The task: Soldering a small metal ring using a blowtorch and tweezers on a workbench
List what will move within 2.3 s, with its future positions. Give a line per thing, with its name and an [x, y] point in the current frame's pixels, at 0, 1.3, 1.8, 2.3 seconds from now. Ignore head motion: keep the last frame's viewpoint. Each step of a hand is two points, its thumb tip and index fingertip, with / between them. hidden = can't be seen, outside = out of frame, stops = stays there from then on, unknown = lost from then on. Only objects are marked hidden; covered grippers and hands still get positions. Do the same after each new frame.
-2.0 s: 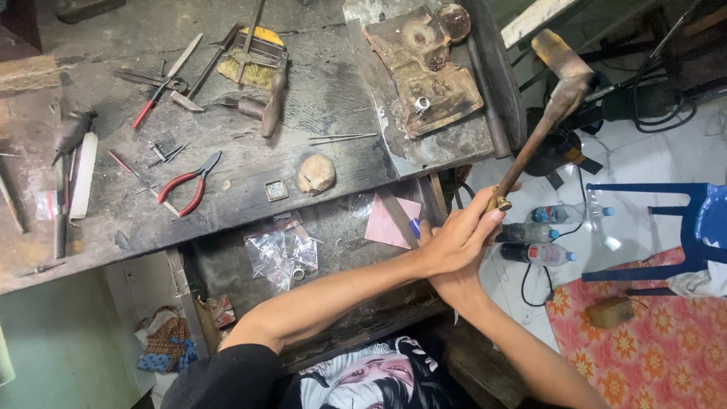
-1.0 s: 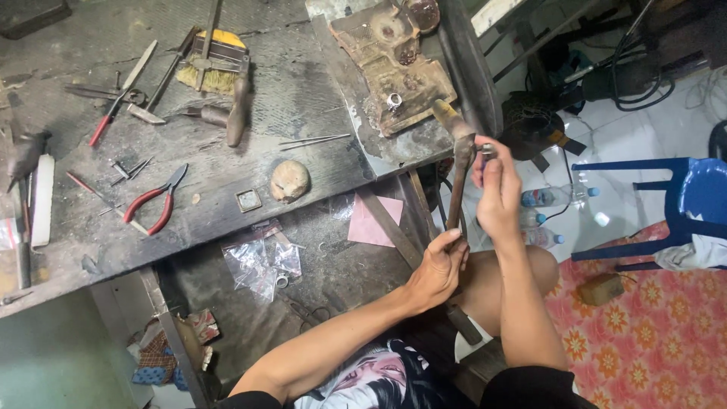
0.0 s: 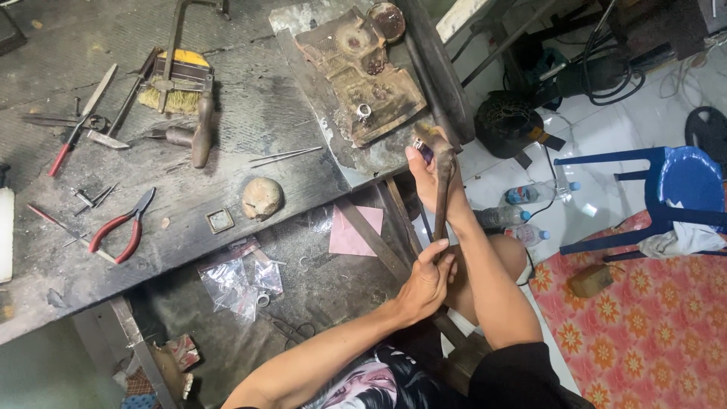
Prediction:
brass blowtorch: [442, 199] [437, 201] [417, 193] [424, 182]
purple lighter: [423, 151] [421, 153] [394, 220] [395, 251]
left hand: [447, 259]/[447, 245] [446, 259]/[443, 242] [441, 253]/[431, 230] [442, 257]/[425, 222]
right hand: [407, 149]/[413, 142] [406, 154]/[410, 143] [422, 214]/[404, 189] [430, 244]/[434, 233]

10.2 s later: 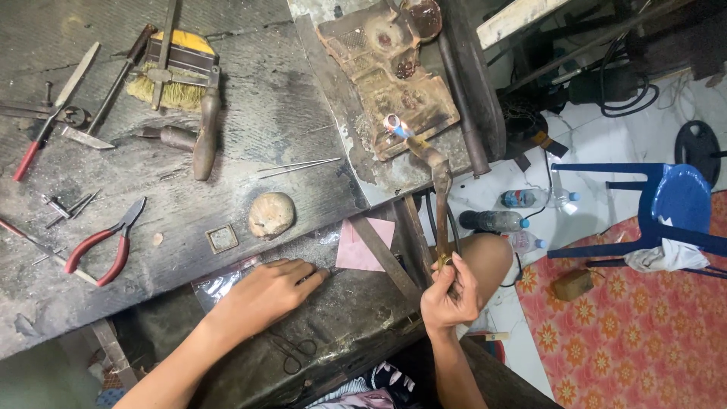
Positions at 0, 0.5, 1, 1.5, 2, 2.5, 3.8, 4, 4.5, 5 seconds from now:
left hand: [291, 287]/[320, 272] [299, 285]/[313, 281] [299, 288]/[312, 281] [294, 288]/[311, 281] [272, 296]/[324, 276] [284, 288]/[317, 278] [297, 301]/[336, 280] [298, 297]/[337, 276] [288, 288]/[334, 273] [289, 291]/[335, 274]

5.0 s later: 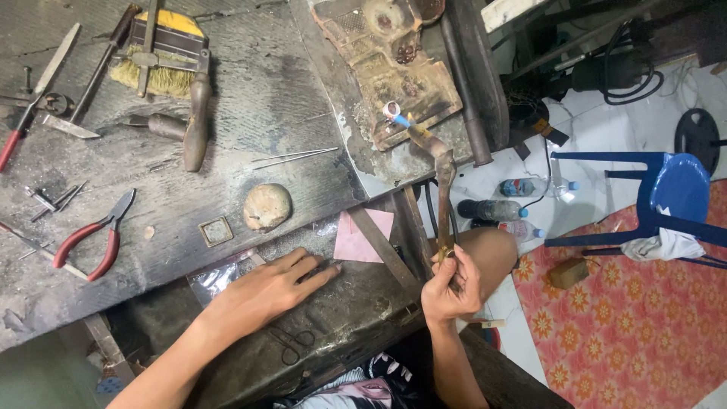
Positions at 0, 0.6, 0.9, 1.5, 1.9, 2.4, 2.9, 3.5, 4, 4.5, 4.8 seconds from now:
left hand: [288, 283]/[334, 265] [274, 286]/[329, 274] [276, 287]/[330, 273] [293, 290]/[328, 276] [289, 292]/[325, 277] [289, 298]/[326, 277] [308, 297]/[327, 277] [304, 293]/[324, 276] stops

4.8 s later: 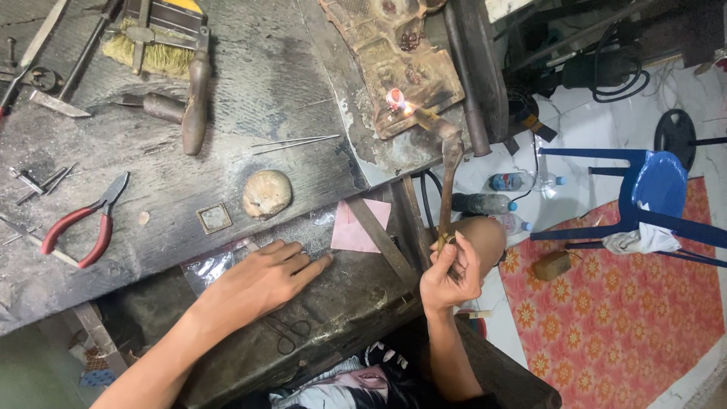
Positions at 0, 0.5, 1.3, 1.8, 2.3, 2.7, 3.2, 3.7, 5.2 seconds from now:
left hand: [306, 280]/[321, 267] [301, 280]/[320, 266] [297, 278]/[317, 265] stops

